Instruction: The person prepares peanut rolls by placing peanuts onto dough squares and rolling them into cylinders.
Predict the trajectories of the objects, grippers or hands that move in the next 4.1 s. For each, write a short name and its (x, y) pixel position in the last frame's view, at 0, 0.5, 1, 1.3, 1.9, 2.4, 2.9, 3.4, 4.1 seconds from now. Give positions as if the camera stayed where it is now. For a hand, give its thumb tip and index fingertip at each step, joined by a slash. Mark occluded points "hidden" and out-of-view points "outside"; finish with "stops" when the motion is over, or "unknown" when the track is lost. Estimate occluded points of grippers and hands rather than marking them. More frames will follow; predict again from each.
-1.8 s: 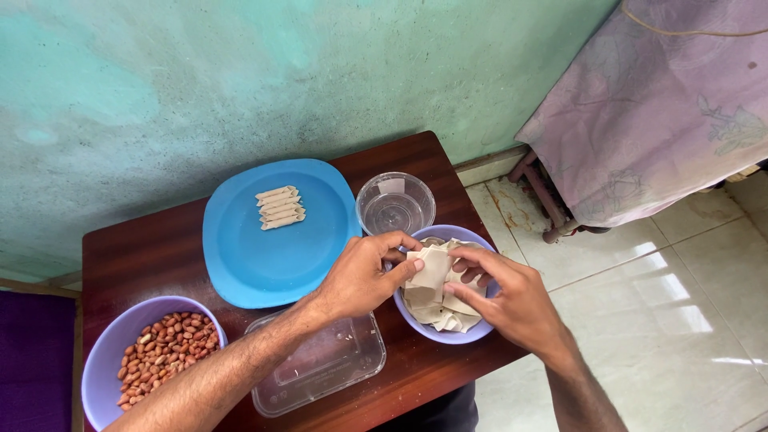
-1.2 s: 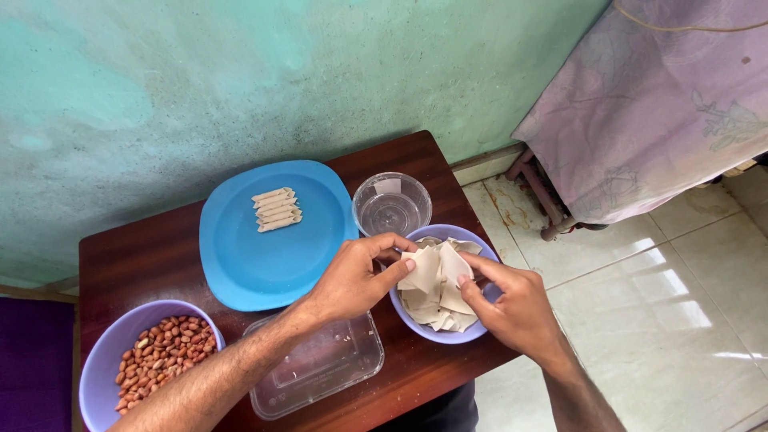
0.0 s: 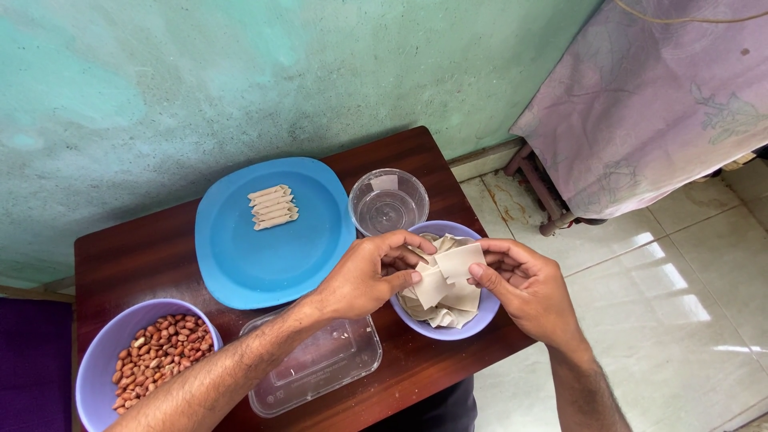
pale dough square with a notched edge: (460, 263) (463, 271) (443, 291) (436, 306) (372, 398) (307, 402) (298, 367) (296, 379) (288, 357)
left hand: (418, 278)/(433, 252) (433, 286)/(444, 244) (444, 278)/(441, 285) (435, 307)/(432, 297) (376, 395)/(367, 398) (299, 393)/(304, 407) (305, 374)/(300, 369) (277, 386)/(292, 392) (269, 386)/(267, 375)
right hand: (471, 267)/(470, 247) (481, 264)/(469, 252) (453, 291)/(454, 276) (444, 296)/(438, 289) (375, 392)/(371, 375) (306, 402)/(307, 388) (302, 355)/(303, 351) (305, 364)/(303, 358) (309, 346)/(305, 328)

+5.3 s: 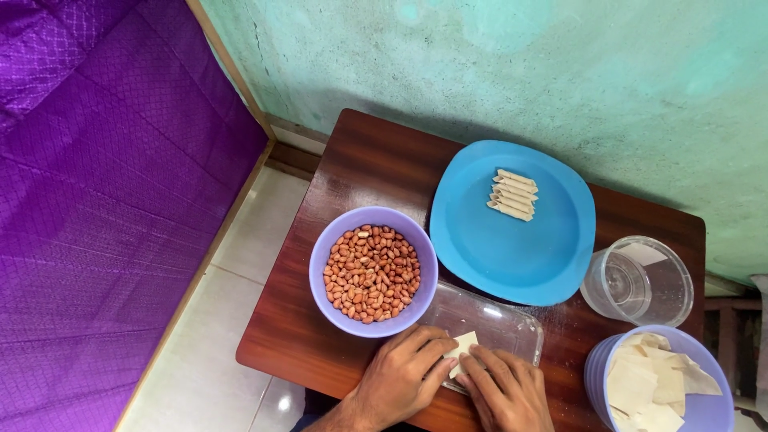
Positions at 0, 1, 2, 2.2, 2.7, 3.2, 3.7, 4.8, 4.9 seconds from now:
pale dough square with a notched edge: (462, 352) (461, 365) (466, 368) (479, 367) (505, 354) (523, 338) (509, 350) stops
left hand: (453, 355)/(455, 345) (460, 371)/(450, 364) (462, 355)/(440, 377) (481, 366)/(453, 377) (506, 370)/(482, 375) (516, 350)/(527, 332) (517, 348)/(521, 323) (501, 351)/(510, 327) (496, 344)/(506, 323)
right hand: (460, 377)/(465, 357) (483, 356)/(477, 352) (469, 369)/(473, 364) (493, 363)/(484, 358) (526, 348)/(512, 341) (534, 363)/(524, 352) (511, 349)/(511, 340) (534, 342)/(530, 329) (537, 340)/(531, 327)

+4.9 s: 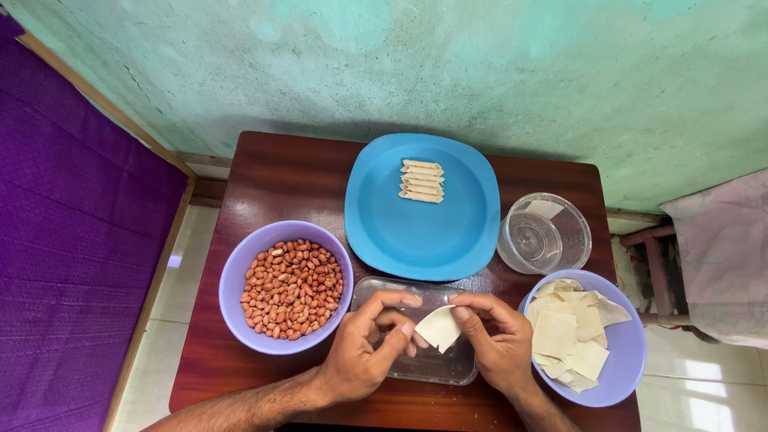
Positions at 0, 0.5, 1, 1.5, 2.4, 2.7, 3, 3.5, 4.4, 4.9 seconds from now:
pale dough square with a notched edge: (439, 328) (432, 330) (442, 324) (436, 333) (425, 330) (426, 345) (423, 329) (424, 328) (427, 329) (425, 321)
left hand: (412, 326)/(420, 303) (429, 336)/(425, 340) (423, 338)/(424, 350) (431, 337)/(424, 348) (420, 324)/(411, 325) (420, 325)/(415, 327) (420, 327)/(415, 316) (413, 320)/(418, 313) (419, 334)/(417, 296) (414, 323)/(412, 297)
right hand: (458, 311)/(451, 301) (440, 320)/(441, 306) (459, 307)/(454, 297) (431, 328)/(429, 302) (431, 328)/(423, 330) (432, 328)/(433, 344) (432, 329)/(427, 324) (429, 332)/(431, 338) (441, 321)/(443, 314) (436, 315)/(439, 304)

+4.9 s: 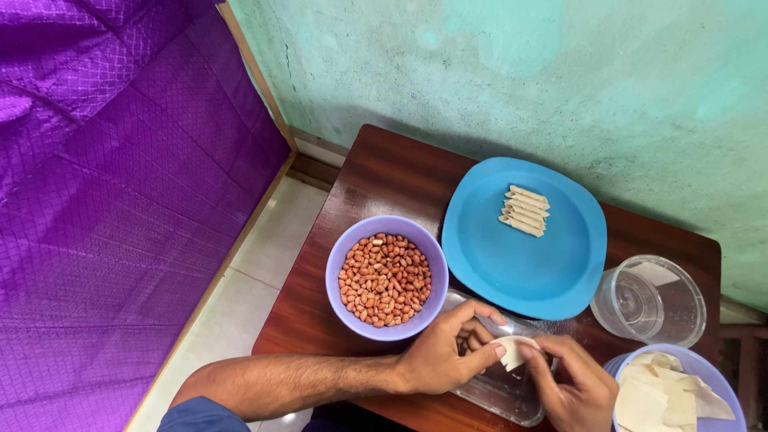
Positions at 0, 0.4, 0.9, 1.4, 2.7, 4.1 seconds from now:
pale dough square with a notched edge: (514, 352) (500, 354) (487, 347) (468, 343) stops
left hand: (504, 350)/(505, 323) (517, 422)/(518, 409) (363, 258)/(356, 256) (357, 269)/(346, 273) (367, 269)/(362, 256) (374, 281)/(375, 261)
right hand: (523, 349)/(528, 339) (515, 348)/(516, 346) (496, 343)/(500, 326) (441, 321)/(442, 307) (397, 277)/(391, 276) (397, 275)/(391, 276)

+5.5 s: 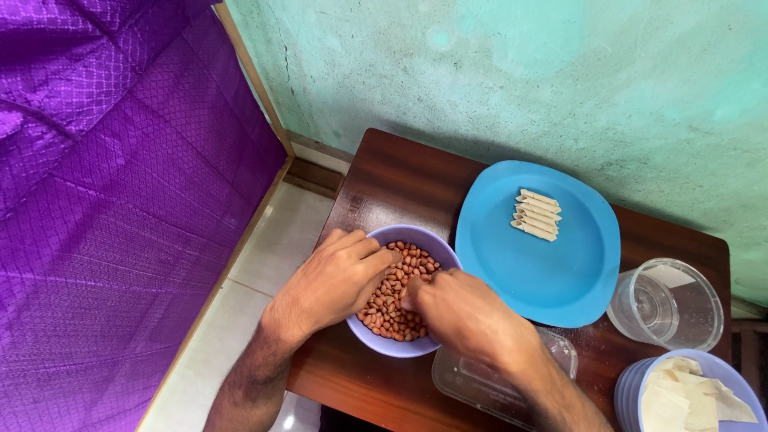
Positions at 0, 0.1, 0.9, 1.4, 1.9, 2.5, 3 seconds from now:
left hand: (382, 267)/(391, 261) (379, 267)/(393, 258) (399, 307)/(405, 267) (395, 316)/(421, 270) (378, 287)/(393, 282) (385, 324)/(408, 282) (395, 320)/(409, 297)
right hand: (402, 307)/(424, 311) (394, 304)/(409, 309) (424, 283)/(437, 290) (461, 298)/(457, 309) (414, 303)/(423, 305) (436, 280)/(438, 281) (451, 283)/(454, 297)

